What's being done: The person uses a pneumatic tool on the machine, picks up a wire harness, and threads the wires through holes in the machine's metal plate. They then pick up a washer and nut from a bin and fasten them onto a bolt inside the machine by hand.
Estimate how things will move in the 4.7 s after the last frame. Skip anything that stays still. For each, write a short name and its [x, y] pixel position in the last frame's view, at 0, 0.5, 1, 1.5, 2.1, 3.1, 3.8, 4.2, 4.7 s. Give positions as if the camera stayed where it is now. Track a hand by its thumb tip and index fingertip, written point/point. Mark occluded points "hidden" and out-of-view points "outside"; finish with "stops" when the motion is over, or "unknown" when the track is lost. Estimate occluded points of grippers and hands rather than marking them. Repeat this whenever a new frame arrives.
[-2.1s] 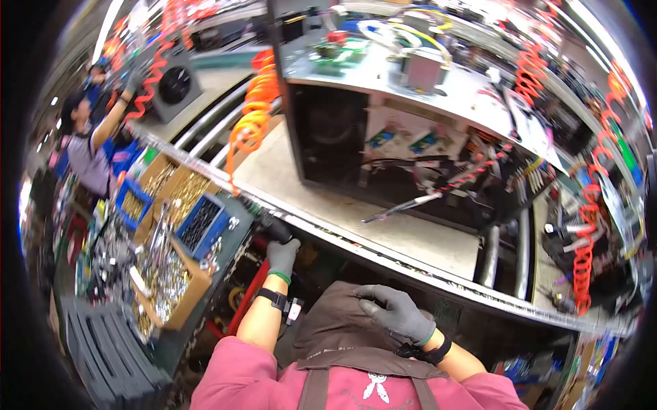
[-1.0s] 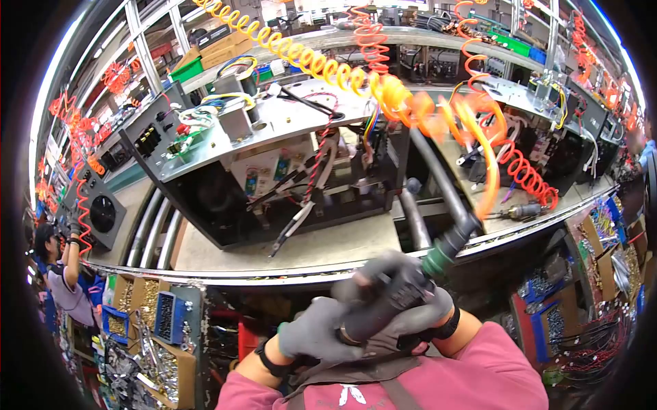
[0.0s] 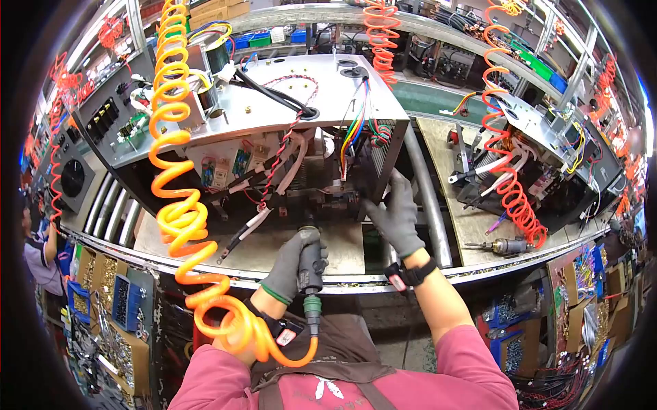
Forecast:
black pneumatic angle wrench with orange hose: [310, 266] [321, 261] [335, 247] [328, 258] [325, 255] [315, 247] [308, 244] [257, 334] [241, 346]
left hand: [315, 234]/[320, 241] [327, 231]/[328, 239] [336, 220]/[333, 231] [337, 241]/[338, 241] [336, 230]/[338, 234] [329, 226]/[330, 227] [324, 221]/[325, 228] [284, 321]/[294, 320] [253, 349]/[267, 327]
right hand: [370, 201]/[393, 169] [355, 197]/[376, 161] [355, 195]/[375, 165] [355, 197]/[379, 157] [353, 193]/[376, 167] [358, 195]/[382, 161] [358, 195]/[382, 164] [349, 213]/[357, 190] [354, 226]/[355, 207]

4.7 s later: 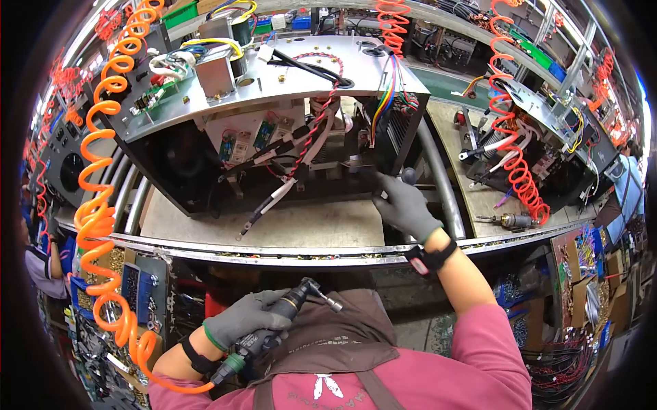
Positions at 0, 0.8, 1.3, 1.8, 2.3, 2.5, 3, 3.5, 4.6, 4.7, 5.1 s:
black pneumatic angle wrench with orange hose: [271, 324] [222, 331] [232, 365] [203, 369] [229, 361] [241, 348] [229, 333] [230, 293] [189, 266] stops
machine chassis with green circuit boards and twisted red wires: [272, 128] [272, 128] [257, 129] [204, 139] [147, 151] [108, 162] stops
beige pallet board: [272, 228] [272, 228] [257, 231] [212, 229] [171, 227] [123, 225] stops
left hand: [286, 325]/[296, 302] [230, 364]/[226, 303] [235, 395]/[251, 336] [218, 399]/[214, 341] [246, 362]/[243, 326] [254, 338]/[259, 327] [251, 308]/[262, 304] [223, 298]/[230, 288] [205, 262]/[193, 256] [205, 263]/[193, 260] [219, 266]/[209, 264]
right hand: [379, 196]/[378, 178] [422, 133]/[432, 110] [395, 120]/[409, 94] [305, 119]/[322, 90] [180, 150]/[183, 114] [164, 267]/[154, 248] [250, 337]/[223, 322] [226, 297]/[221, 280] [204, 270]/[202, 257] [222, 267]/[220, 257] [274, 251]/[271, 244]

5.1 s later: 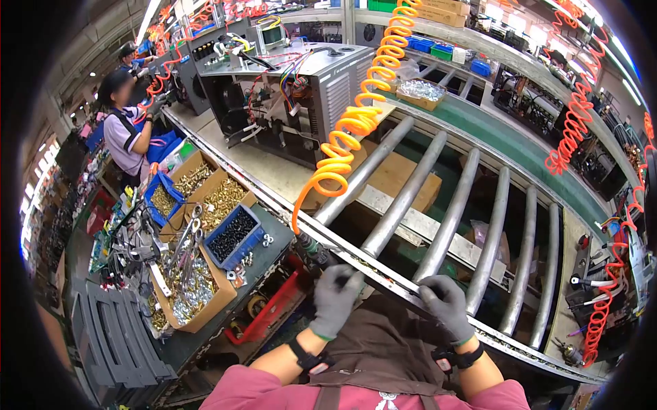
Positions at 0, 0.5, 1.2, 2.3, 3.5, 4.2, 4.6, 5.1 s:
machine chassis with green circuit boards and twisted red wires: [282, 102] [282, 102] [329, 88] [281, 102] stops
machine chassis with white sleeved cables and purple terminals: [606, 292] [606, 292] [606, 292] [618, 304] [605, 281] [556, 228] [529, 216] [526, 214]
silver pneumatic screwdriver with red hose: [571, 354] [568, 352] [565, 351] [571, 355] hidden hidden [543, 388] [542, 334]
beige pallet board: [262, 166] [322, 136] [380, 112] [259, 172] stops
beige pallet board: [565, 323] [565, 323] [565, 323] [563, 333] [543, 329] [487, 303] [476, 301] [479, 306]
left hand: [356, 272]/[345, 264] [330, 155]/[326, 156] [324, 130]/[303, 142] [577, 293]/[582, 287] [555, 268]/[556, 262] [473, 206]/[472, 183] [424, 221]/[415, 200] [418, 237]/[409, 203]
right hand: [423, 292]/[423, 284] [511, 324]/[516, 318] [569, 360]/[577, 348] [570, 361]/[576, 348] unknown

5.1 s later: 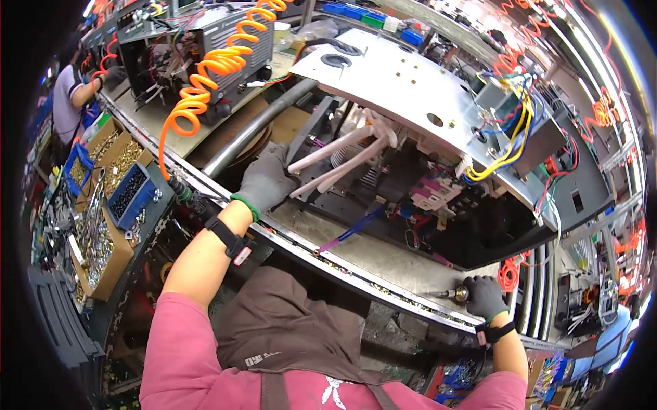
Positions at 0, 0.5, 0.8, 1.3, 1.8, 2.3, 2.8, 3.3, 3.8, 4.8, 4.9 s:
machine chassis with white sleeved cables and purple terminals: [431, 164] [427, 152] [427, 150] [432, 161] stops
slim metal wrench with pink handle: hidden hidden hidden hidden hidden hidden [69, 232] [279, 328] [384, 239] [385, 181] [380, 185]
beige pallet board: [385, 261] [381, 255] [393, 264] [429, 270] stops
left hand: [294, 180]/[285, 146] [297, 184]/[289, 145] [300, 200]/[284, 162] [78, 242]/[77, 237] [78, 240]/[75, 239] [82, 253]/[76, 244] [67, 236]/[69, 246] [230, 327]/[236, 313] [363, 209]/[356, 182] [369, 176]/[384, 155] [361, 164]/[382, 151]
right hand: [472, 301]/[467, 287] [500, 249]/[509, 238] [505, 237]/[506, 236] [503, 248]/[517, 244] [465, 272]/[481, 256] [430, 268]/[433, 254] [387, 299]/[389, 293] [322, 331]/[334, 303] [384, 266]/[374, 263] [377, 186]/[377, 192] [376, 186]/[372, 188]

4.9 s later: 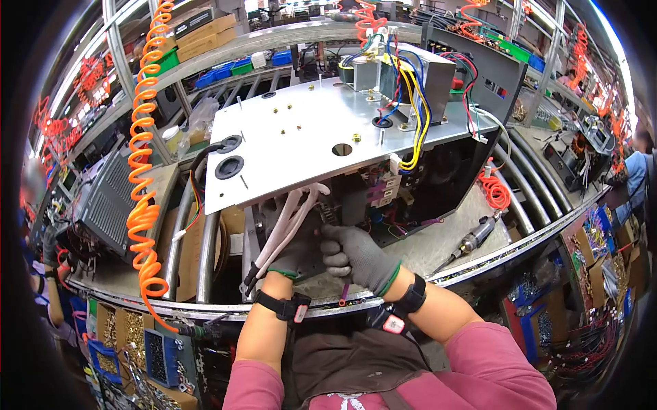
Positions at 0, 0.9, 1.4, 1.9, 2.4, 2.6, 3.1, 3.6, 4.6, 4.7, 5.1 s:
slim metal wrench with pink handle: [326, 225] [329, 217] [328, 223] [331, 243] [327, 245] [333, 244] [327, 219] [332, 216] [330, 244] [324, 244] [326, 238]
left hand: [304, 215]/[311, 192] [298, 212]/[305, 183] [305, 208]/[312, 191] [282, 195]/[301, 181] [298, 204]/[311, 183] [307, 208]/[315, 182] [309, 214]/[309, 192] [307, 208]/[312, 195] [300, 209]/[297, 187] stops
right hand: [324, 228]/[322, 233] [331, 228]/[340, 233] [331, 231]/[327, 240] [336, 263]/[322, 268] [329, 267]/[317, 271] [333, 265]/[321, 268] [331, 226]/[323, 228] [331, 229]/[340, 236] [330, 259]/[318, 264] [322, 258]/[312, 263] [325, 247]/[318, 250]

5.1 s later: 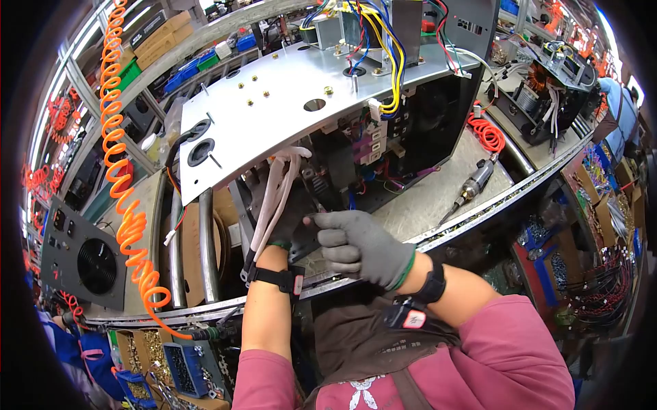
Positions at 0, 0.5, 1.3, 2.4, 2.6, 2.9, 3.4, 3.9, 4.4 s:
slim metal wrench with pink handle: [317, 205] [330, 195] [317, 209] [334, 194] [328, 216] [371, 237] [296, 290] hidden hidden
left hand: [291, 185]/[283, 164] [300, 182]/[295, 159] [303, 182]/[297, 155] [300, 190]/[299, 161] [311, 196]/[298, 169] [333, 264]/[310, 240] [312, 313]/[316, 301] outside [291, 311]/[254, 288]
right hand: [318, 215]/[312, 219] [342, 210]/[339, 213] [322, 224]/[314, 230] [348, 201]/[337, 205] [340, 226]/[326, 233] [389, 250]/[375, 260] [342, 308]/[331, 301] [440, 190]/[436, 176] [444, 182]/[440, 164]

